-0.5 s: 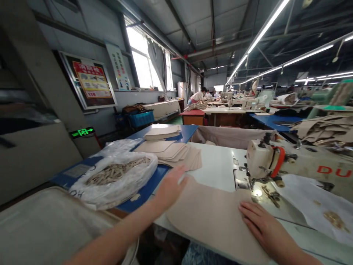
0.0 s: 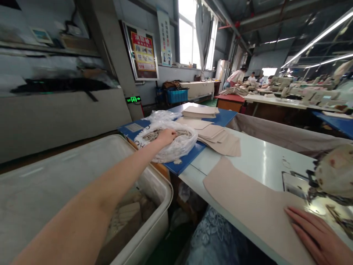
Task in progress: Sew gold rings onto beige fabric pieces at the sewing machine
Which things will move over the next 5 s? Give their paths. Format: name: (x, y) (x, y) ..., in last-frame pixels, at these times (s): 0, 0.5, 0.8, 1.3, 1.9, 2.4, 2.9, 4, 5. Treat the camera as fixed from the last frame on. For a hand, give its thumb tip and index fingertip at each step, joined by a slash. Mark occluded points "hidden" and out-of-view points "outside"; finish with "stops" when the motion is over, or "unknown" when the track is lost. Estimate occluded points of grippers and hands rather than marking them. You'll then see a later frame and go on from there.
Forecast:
small beige fabric loop strip: hidden (169, 128) (201, 124) (290, 180) (289, 180) (298, 182) (307, 194) (301, 191) hidden
gold ring: hidden hidden hidden hidden hidden outside (328, 202) (309, 195) hidden
left hand: (180, 137)/(178, 135) (172, 125)/(170, 127) (204, 128)/(201, 127) (293, 178)/(292, 179) (290, 178)/(288, 178) (303, 185)/(299, 187) (307, 194)/(306, 197) (312, 187)/(298, 188) unknown
right hand: (299, 232)/(286, 214) (295, 228)/(283, 210) (297, 219)/(284, 205) outside outside outside (336, 203)/(329, 203) (312, 194)/(310, 196) unknown

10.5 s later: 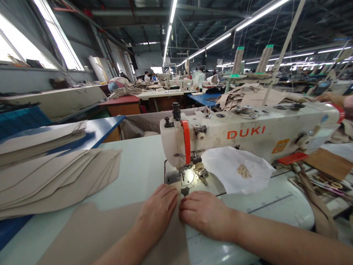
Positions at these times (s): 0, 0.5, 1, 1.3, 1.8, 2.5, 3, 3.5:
beige fabric piece: (119, 234) (118, 234) (114, 236) (126, 218) (133, 207) (134, 204) (129, 213) (132, 209)
small beige fabric loop strip: (179, 194) (180, 194) (178, 192) (182, 182) (183, 176) stops
left hand: (178, 195)/(180, 200) (177, 194)/(181, 201) (176, 199)/(181, 199) (180, 189)/(186, 189) (181, 180)/(186, 182) (181, 179)/(186, 180) (177, 184)/(182, 177) unknown
right hand: (182, 221)/(184, 221) (182, 219)/(182, 220) (181, 211)/(181, 209) (185, 201)/(187, 199) (186, 192)/(186, 190) (186, 190)/(185, 188) (187, 197)/(187, 195) (187, 198)/(188, 196)

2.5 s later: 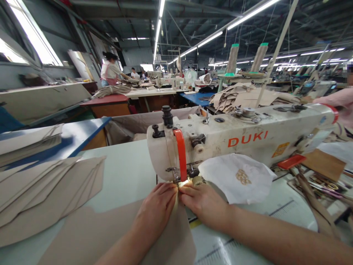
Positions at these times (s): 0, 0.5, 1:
beige fabric piece: (119, 232) (112, 245) (116, 238)
left hand: (176, 192)/(181, 193) (172, 199)/(178, 189) unknown
right hand: (183, 204)/(182, 202) (184, 214)/(183, 211) (183, 214)/(184, 211)

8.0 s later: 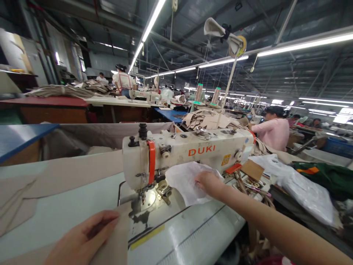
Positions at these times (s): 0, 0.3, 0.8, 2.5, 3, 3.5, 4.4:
beige fabric piece: (110, 247) (105, 254) outside stops
gold ring: hidden hidden (183, 190) hidden hidden hidden (119, 239)
left hand: (113, 221)/(114, 219) (116, 222)/(117, 221) (120, 234)/(124, 237) unknown

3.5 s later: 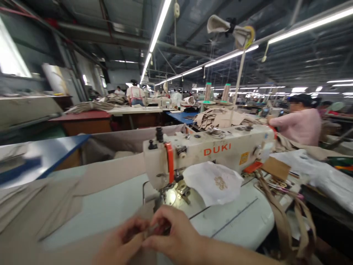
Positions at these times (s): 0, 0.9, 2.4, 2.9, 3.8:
beige fabric piece: (77, 249) (77, 249) outside outside outside
small beige fabric loop strip: (146, 234) (150, 232) (151, 233) (154, 226) (155, 227)
right hand: (139, 253)/(148, 232) (156, 233)/(157, 240) (157, 232)/(156, 234) (155, 229)/(155, 231) (162, 251)/(161, 247)

